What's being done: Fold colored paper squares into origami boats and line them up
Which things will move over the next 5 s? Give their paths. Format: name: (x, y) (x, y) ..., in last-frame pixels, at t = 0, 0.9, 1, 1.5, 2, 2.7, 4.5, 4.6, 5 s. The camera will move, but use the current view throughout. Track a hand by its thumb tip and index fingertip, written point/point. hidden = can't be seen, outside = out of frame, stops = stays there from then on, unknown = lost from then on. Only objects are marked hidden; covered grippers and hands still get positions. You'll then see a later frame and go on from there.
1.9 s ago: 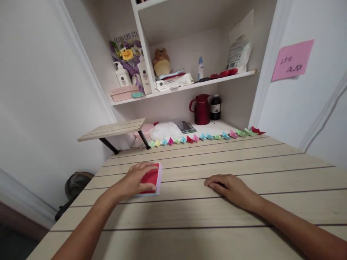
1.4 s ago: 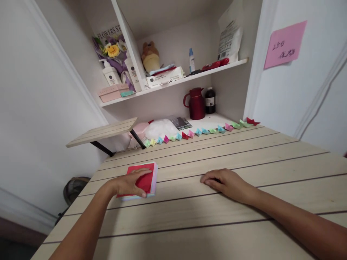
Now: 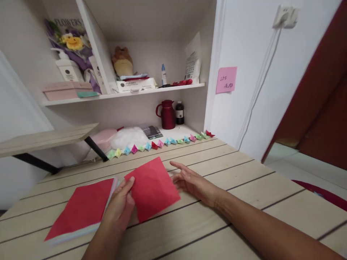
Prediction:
red paper square: (152, 188) (178, 221) (181, 227) (182, 225) (167, 203) (174, 194) (172, 216) stops
left hand: (138, 179)/(137, 172) (153, 189)/(160, 183) (154, 191)/(162, 185) (170, 208)/(169, 190) (159, 191)/(154, 182) (164, 195)/(164, 192) unknown
right hand: (180, 174)/(171, 164) (173, 200)/(170, 193) (174, 207)/(171, 199) (176, 208)/(169, 194) (178, 192)/(172, 173) (179, 182)/(175, 169) (188, 149)/(184, 147) (188, 150)/(184, 147) (192, 187)/(184, 173)

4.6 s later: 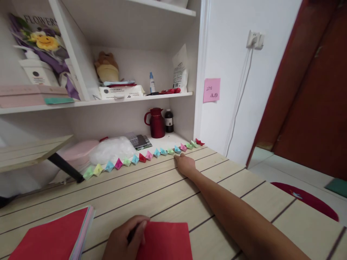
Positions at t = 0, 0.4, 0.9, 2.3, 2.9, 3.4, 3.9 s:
red paper square: (164, 243) (164, 243) outside outside outside outside outside
left hand: (147, 221)/(150, 227) (145, 238)/(150, 234) outside outside outside outside outside
right hand: (179, 163)/(175, 159) (185, 211)/(176, 193) unknown

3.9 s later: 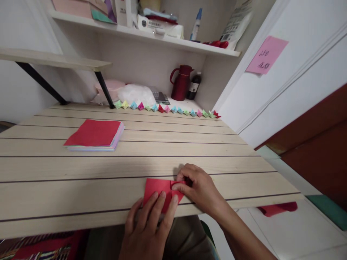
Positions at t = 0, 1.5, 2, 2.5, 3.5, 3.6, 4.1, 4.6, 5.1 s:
red paper square: (164, 191) (161, 199) (175, 218) (172, 191) (165, 158) (164, 156) (165, 159) (164, 158) (166, 154)
right hand: (174, 184)/(181, 185) (194, 204)/(185, 192) (192, 200)/(196, 199) (162, 183)/(170, 175) (184, 178)/(171, 150) (183, 170)/(169, 145) (188, 151)/(173, 141) (173, 147)/(169, 147) (170, 158)/(163, 144)

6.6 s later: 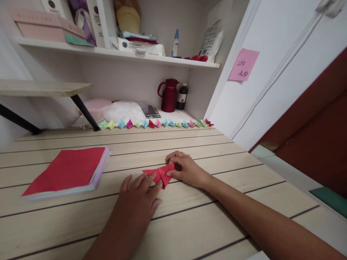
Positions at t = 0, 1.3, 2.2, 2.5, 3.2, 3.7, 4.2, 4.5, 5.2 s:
left hand: (155, 199)/(161, 188) (155, 198)/(163, 189) (156, 199)/(163, 191) (155, 200)/(164, 190) (145, 199)/(168, 180) (144, 199)/(163, 188) (147, 201)/(166, 193) (148, 204)/(168, 194) (146, 198)/(167, 194)
right hand: (167, 174)/(171, 171) (172, 180)/(166, 168) (167, 175)/(174, 174) (166, 176)/(173, 174) (166, 175)/(165, 165) (166, 176)/(165, 166) (166, 176)/(165, 165) (165, 184)/(161, 159) (183, 155)/(177, 147)

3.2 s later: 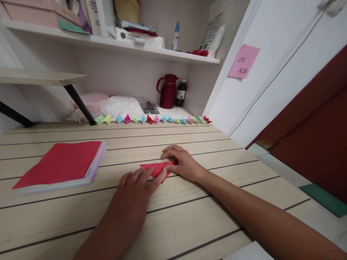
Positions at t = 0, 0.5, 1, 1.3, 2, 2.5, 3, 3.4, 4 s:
red paper square: (159, 170) (159, 171) (160, 171) (159, 168) (161, 168) (159, 171) (155, 156) (147, 152) (154, 145)
left hand: (142, 193)/(165, 174) (140, 193)/(161, 182) (143, 195)/(163, 187) (145, 197)/(165, 188) (143, 192)/(164, 188) (147, 194)/(165, 188) (140, 169)/(145, 156) (144, 163)/(138, 160) (142, 159)/(139, 160)
right hand: (163, 169)/(162, 160) (163, 170)/(162, 160) (163, 170)/(162, 160) (162, 178)/(159, 153) (181, 150)/(175, 142) unknown

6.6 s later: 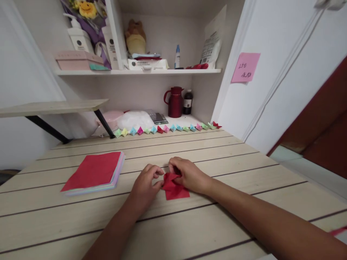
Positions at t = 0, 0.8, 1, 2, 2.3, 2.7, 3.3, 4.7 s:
red paper square: (175, 186) (175, 181) (175, 180) (176, 175) stops
left hand: (162, 182)/(165, 176) (160, 181)/(164, 178) (160, 181)/(162, 179) (161, 181)/(166, 182) (161, 183)/(165, 186) (161, 183)/(165, 185) (164, 181)/(166, 188) (165, 177)/(167, 168)
right hand: (178, 180)/(174, 175) (173, 177)/(171, 174) (170, 176)/(172, 175) (174, 173)/(172, 165) (177, 174)/(172, 167) (177, 177)/(170, 169) (179, 170)/(179, 167) (185, 159)/(188, 169)

